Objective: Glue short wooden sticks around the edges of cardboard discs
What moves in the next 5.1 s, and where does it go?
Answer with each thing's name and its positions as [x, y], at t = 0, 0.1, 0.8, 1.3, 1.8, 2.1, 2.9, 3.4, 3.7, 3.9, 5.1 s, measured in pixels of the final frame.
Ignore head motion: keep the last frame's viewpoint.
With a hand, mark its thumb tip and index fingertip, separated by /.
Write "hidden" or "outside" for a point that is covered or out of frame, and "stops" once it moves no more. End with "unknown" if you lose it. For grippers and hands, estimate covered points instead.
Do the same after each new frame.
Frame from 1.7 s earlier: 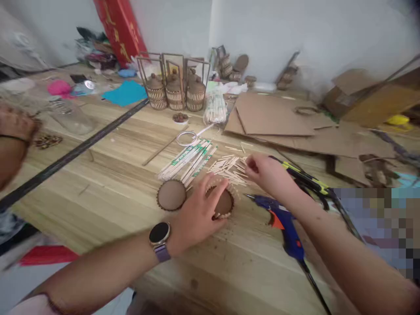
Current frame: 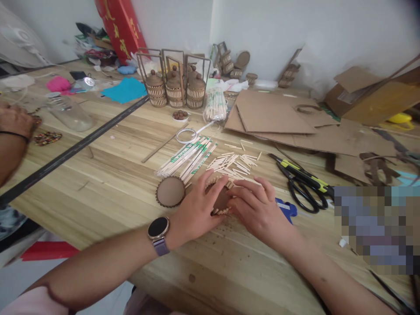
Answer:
blue hot glue gun: [285, 210] [285, 210] [285, 210] [282, 213] [282, 208] [296, 215] [273, 229] [268, 228] [268, 228] [269, 229] [274, 228]
left hand: [223, 212]/[228, 177] [223, 212]/[228, 177] [223, 212]/[228, 178] [221, 212]/[224, 172] stops
right hand: [233, 204]/[228, 207] [233, 204]/[228, 207] [232, 206]/[229, 205] [276, 221]/[295, 232] [279, 223]/[280, 220] [287, 230]/[283, 234] [258, 231]/[251, 225] [257, 231]/[252, 230] [257, 231]/[253, 229] [256, 231]/[251, 227] [259, 229]/[256, 227]

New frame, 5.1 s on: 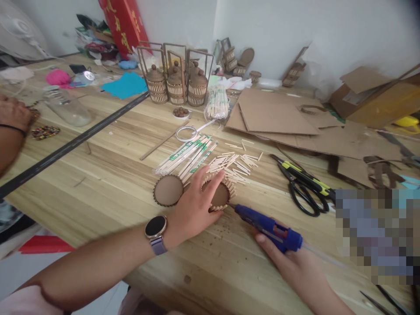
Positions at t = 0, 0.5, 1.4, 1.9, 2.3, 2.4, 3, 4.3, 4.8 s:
blue hot glue gun: [274, 231] [291, 232] [289, 238] [278, 238] [277, 238] [277, 238] [275, 239] [272, 239] [291, 222]
left hand: [218, 207]/[224, 171] [217, 209]/[222, 170] [222, 210]/[213, 164] [222, 210]/[215, 164] [223, 210]/[216, 165] [223, 210]/[216, 165] [222, 210]/[217, 164] [222, 214]/[220, 169] [218, 210]/[218, 168]
right hand: [258, 232]/[254, 229] [280, 226]/[286, 246] [265, 238]/[262, 246] [259, 240]/[262, 247] [260, 239]/[267, 251] [261, 239]/[266, 251] [258, 237]/[265, 250] [255, 240]/[259, 245] [280, 221]/[273, 230]

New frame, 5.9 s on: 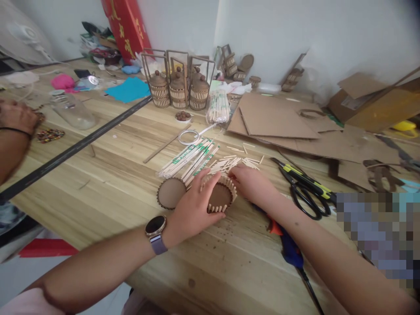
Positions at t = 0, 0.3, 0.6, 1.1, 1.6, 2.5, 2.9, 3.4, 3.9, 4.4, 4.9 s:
blue hot glue gun: [286, 240] [286, 240] [286, 240] [286, 240] [286, 240] [286, 240] [286, 240] [281, 218] [286, 216] [292, 214] [272, 227]
short wooden stick: hidden [238, 171] [241, 201] [227, 210] [226, 208] [225, 208] [226, 208] hidden hidden hidden hidden
right hand: [227, 178]/[228, 177] [239, 174]/[237, 174] [246, 199]/[245, 202] [230, 207]/[231, 212] [227, 205]/[228, 208] [231, 201]/[230, 209] [233, 204]/[232, 202] [278, 231]/[294, 246] unknown

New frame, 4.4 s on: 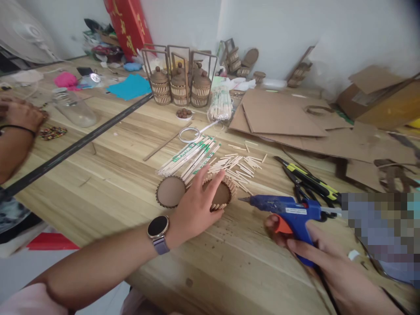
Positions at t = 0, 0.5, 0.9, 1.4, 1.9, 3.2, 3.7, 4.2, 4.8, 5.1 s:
blue hot glue gun: [296, 216] [274, 229] [269, 231] [267, 230] [267, 232] [266, 236] [293, 231] [282, 229] stops
left hand: [218, 206]/[224, 171] [218, 206]/[225, 171] [219, 207]/[224, 171] [218, 206]/[225, 171] [218, 206]/[225, 171] [222, 209]/[226, 173] [219, 209]/[226, 173] [220, 208]/[216, 162] [223, 199]/[210, 157] [223, 200]/[210, 158]
right hand: [284, 234]/[274, 224] [261, 238]/[253, 233] [257, 238]/[251, 229] [256, 239]/[251, 226] [255, 239]/[251, 232] [258, 241]/[256, 234] [283, 231]/[279, 243] [286, 216]/[299, 232] [246, 185]/[246, 187] [247, 185]/[247, 189]

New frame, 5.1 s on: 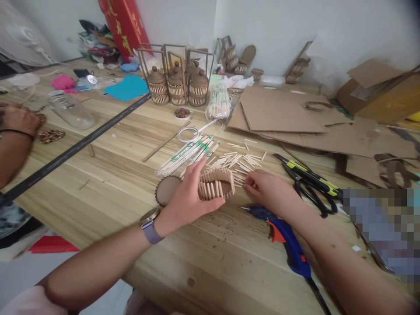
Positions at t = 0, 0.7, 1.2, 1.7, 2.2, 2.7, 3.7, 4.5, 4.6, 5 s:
short wooden stick: [240, 184] [245, 181] [247, 181] [251, 186] [225, 202] [224, 202] [224, 202] hidden hidden hidden
left hand: [222, 199]/[209, 158] [216, 202]/[218, 163] [216, 202]/[218, 164] [217, 202]/[217, 165] [218, 203]/[220, 166] [218, 204]/[220, 166] [219, 211]/[222, 168] [218, 204]/[223, 171] [220, 206]/[224, 177] [221, 201]/[220, 202]
right hand: [247, 184]/[246, 187] [253, 189]/[247, 182] [253, 187]/[248, 181] [254, 188]/[252, 190] [229, 197]/[227, 201] [228, 196]/[228, 202] [234, 197]/[229, 191] [270, 215]/[263, 211] [260, 210]/[253, 203] [226, 196]/[227, 200]

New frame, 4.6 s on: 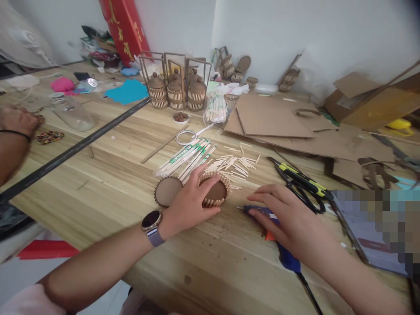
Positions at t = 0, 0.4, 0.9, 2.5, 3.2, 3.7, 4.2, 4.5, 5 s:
blue hot glue gun: [274, 224] [274, 224] [274, 224] hidden [293, 224] [268, 219] [272, 225] [270, 224] [284, 229]
left hand: [216, 206]/[220, 178] [218, 201]/[216, 202] [219, 201]/[215, 204] [216, 204]/[223, 171] [215, 209]/[219, 170] [217, 207]/[221, 169] [215, 207]/[220, 169] [216, 207]/[217, 166] [219, 205]/[205, 162]
right hand: [254, 209]/[247, 203] [222, 196]/[224, 200] [225, 198]/[224, 201] unknown

